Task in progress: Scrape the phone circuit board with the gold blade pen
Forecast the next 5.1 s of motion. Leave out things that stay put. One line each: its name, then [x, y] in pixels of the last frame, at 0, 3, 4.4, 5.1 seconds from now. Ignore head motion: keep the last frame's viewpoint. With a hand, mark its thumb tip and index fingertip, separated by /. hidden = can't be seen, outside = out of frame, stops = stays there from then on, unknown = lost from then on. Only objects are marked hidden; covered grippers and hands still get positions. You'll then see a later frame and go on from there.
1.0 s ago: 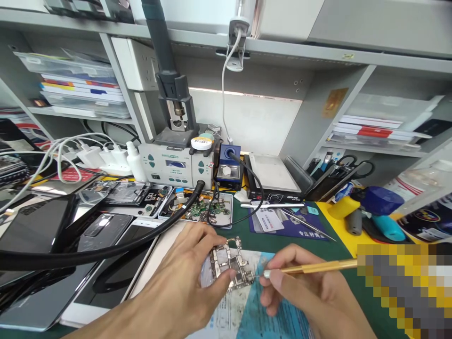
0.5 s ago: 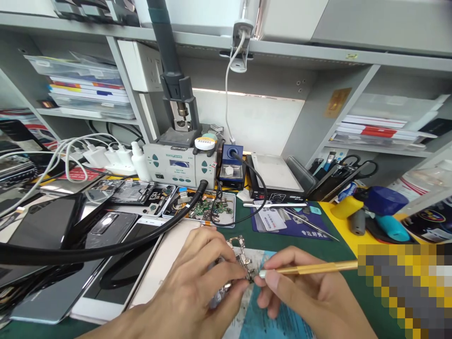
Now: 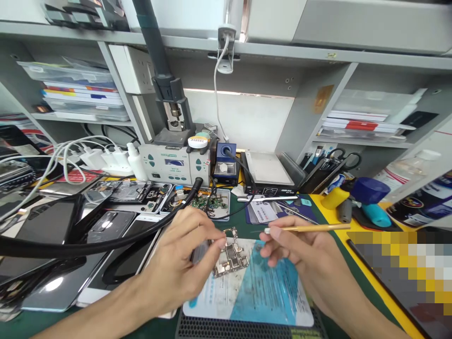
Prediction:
phone circuit board: [230, 254] [230, 254] [228, 252] [237, 261]
gold blade pen: [302, 229] [294, 237] [296, 222] [298, 260]
right hand: [269, 226]/[268, 231] [254, 243]/[249, 246] [259, 220]/[257, 230] [257, 253]/[257, 263]

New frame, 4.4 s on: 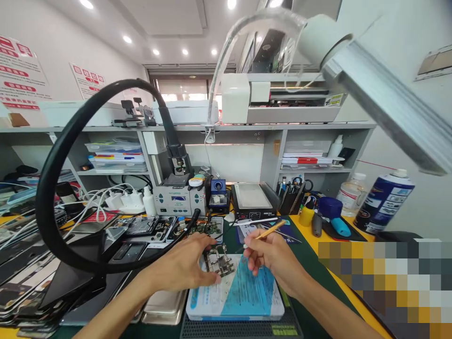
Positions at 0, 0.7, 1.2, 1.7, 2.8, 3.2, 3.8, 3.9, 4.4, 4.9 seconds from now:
phone circuit board: [220, 263] [227, 268] [233, 273] [229, 268] stops
gold blade pen: [266, 233] [257, 251] [263, 264] [258, 264] [251, 256] [253, 257] stops
left hand: [218, 275]/[218, 248] [218, 279]/[230, 250] [228, 286]/[233, 258] [220, 271]/[230, 259] [220, 272]/[232, 259] [220, 271]/[230, 264] [219, 271]/[231, 263] [219, 272]/[231, 266] stops
right hand: [240, 234]/[240, 243] [232, 248]/[238, 263] [235, 265]/[239, 279] [235, 266]/[237, 277] [231, 258]/[234, 264] [233, 261]/[234, 266] [235, 263]/[233, 267] [234, 266]/[232, 269] [232, 259]/[235, 267] [232, 260]/[236, 267]

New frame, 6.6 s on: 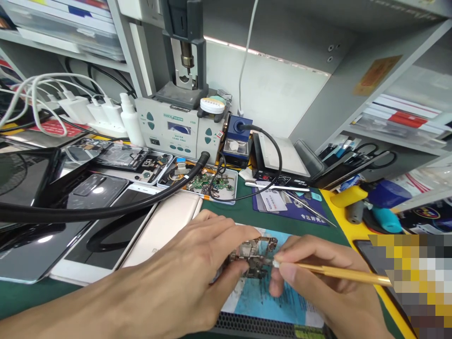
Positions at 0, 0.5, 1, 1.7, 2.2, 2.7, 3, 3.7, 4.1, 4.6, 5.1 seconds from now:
phone circuit board: [254, 257] [254, 257] [253, 257] [250, 253] [248, 253] [251, 254] [249, 254] [247, 254] stops
gold blade pen: [326, 271] [325, 270] [325, 268] [315, 257] [311, 253] [318, 255] [316, 258] [318, 293] [308, 305] [293, 303] [330, 279]
left hand: [238, 259]/[265, 256] [239, 259]/[265, 264] [238, 260]/[266, 254] [240, 256]/[267, 259] [239, 258]/[267, 271] [241, 259]/[274, 256] [241, 258]/[276, 249] [240, 257]/[252, 269] [241, 259]/[258, 262] [239, 258]/[266, 247] [242, 283]/[249, 217]
right hand: [274, 258]/[276, 269] [272, 254]/[275, 268] [272, 251]/[276, 268] [264, 240]/[274, 261] [264, 240]/[269, 259] [270, 239]/[277, 258] [266, 240]/[271, 261] [266, 269]/[262, 276] [271, 275]/[265, 279] [278, 274]/[266, 279] [286, 249]/[273, 242]

